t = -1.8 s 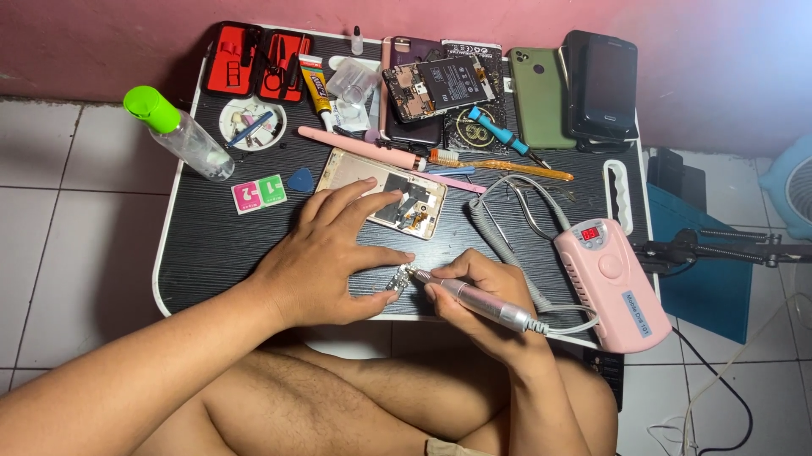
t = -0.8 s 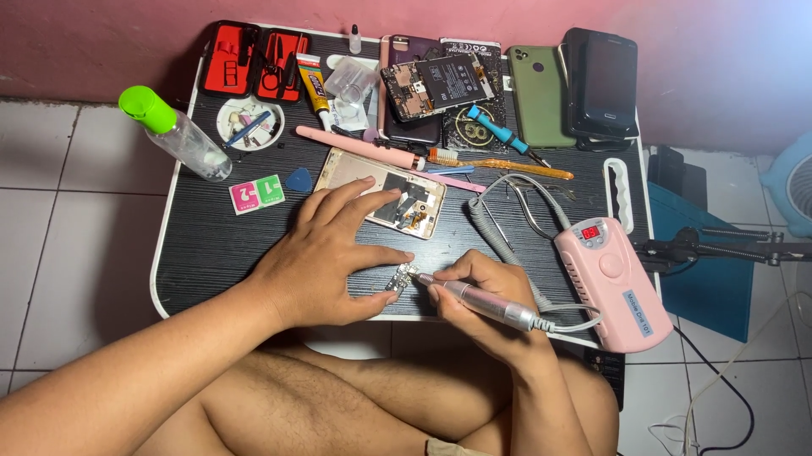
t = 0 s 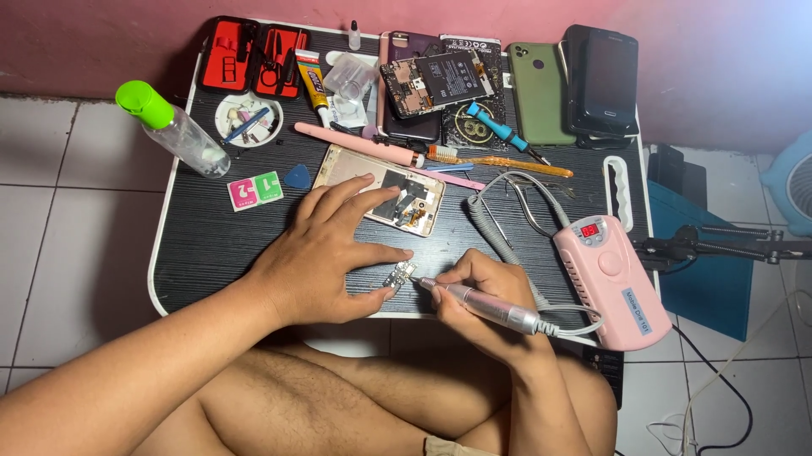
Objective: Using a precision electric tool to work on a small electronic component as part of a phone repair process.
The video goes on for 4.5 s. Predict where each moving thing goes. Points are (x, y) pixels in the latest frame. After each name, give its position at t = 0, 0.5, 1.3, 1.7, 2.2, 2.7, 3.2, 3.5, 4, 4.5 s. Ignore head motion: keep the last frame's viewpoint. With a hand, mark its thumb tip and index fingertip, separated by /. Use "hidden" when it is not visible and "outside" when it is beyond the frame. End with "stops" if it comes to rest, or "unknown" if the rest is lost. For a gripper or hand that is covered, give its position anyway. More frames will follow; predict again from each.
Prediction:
left hand: (386, 294)/(407, 265) (402, 299)/(380, 259) (393, 285)/(389, 275) stops

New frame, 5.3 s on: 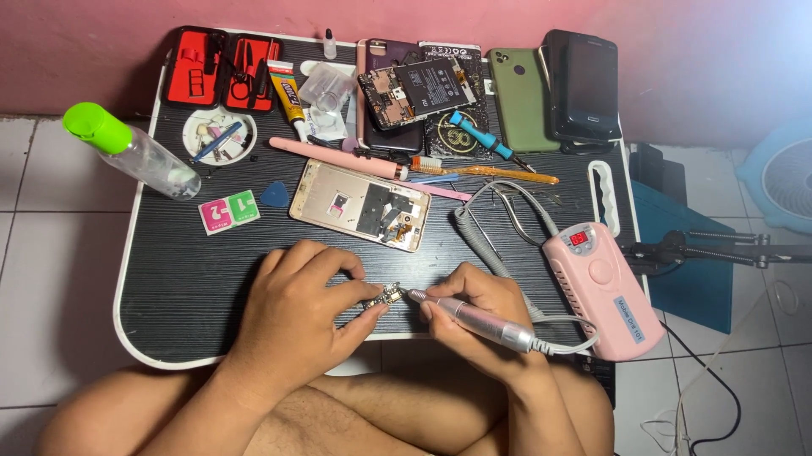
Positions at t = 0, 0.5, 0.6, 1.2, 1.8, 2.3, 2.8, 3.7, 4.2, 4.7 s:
pink-silver rotary tool handpiece: (478, 320) (479, 321) (480, 319) (481, 322) (481, 322) (480, 322) (480, 325) (456, 355) stops
left hand: (383, 304)/(379, 295) (383, 307)/(380, 294) (383, 307)/(380, 294) (383, 303)/(377, 295) (384, 303)/(378, 294) (382, 305)/(377, 293) (385, 307)/(377, 294) (382, 302)/(378, 287) (389, 295)/(383, 276) (388, 296)/(383, 281)

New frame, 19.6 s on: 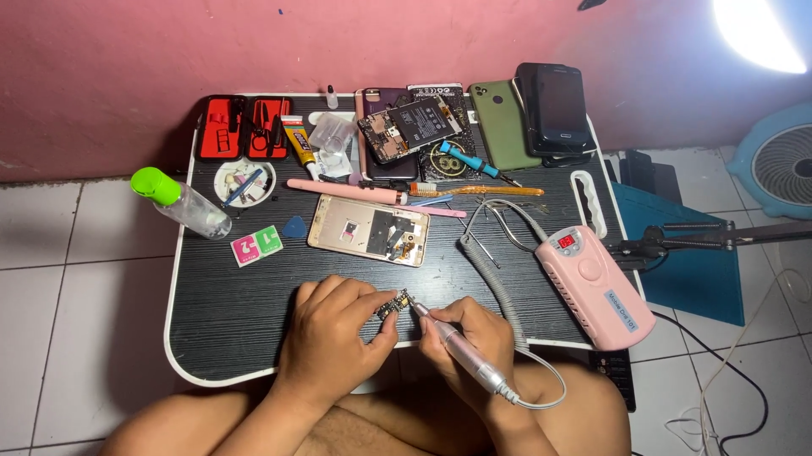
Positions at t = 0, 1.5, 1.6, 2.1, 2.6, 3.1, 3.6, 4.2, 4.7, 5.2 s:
pink-silver rotary tool handpiece: (464, 351) (457, 350) (458, 350) (469, 352) (469, 352) (520, 353) (487, 361) (460, 347) (460, 351) (563, 302)
left hand: (393, 315)/(396, 295) (390, 316)/(393, 299) (390, 318)/(393, 299) (390, 317)/(392, 301) (391, 319)/(394, 300) (386, 322)/(391, 291) (484, 348)/(475, 395) (458, 343)/(481, 345) (462, 353)/(481, 341) (582, 302)/(571, 310)
right hand: (424, 325)/(439, 322) (419, 325)/(432, 321) (422, 324)/(435, 319) (427, 324)/(443, 327) (430, 322)/(445, 325) (472, 324)/(493, 324) (467, 344)/(480, 320) (592, 281)/(598, 269) (597, 279)/(589, 265) (564, 391)/(587, 314)

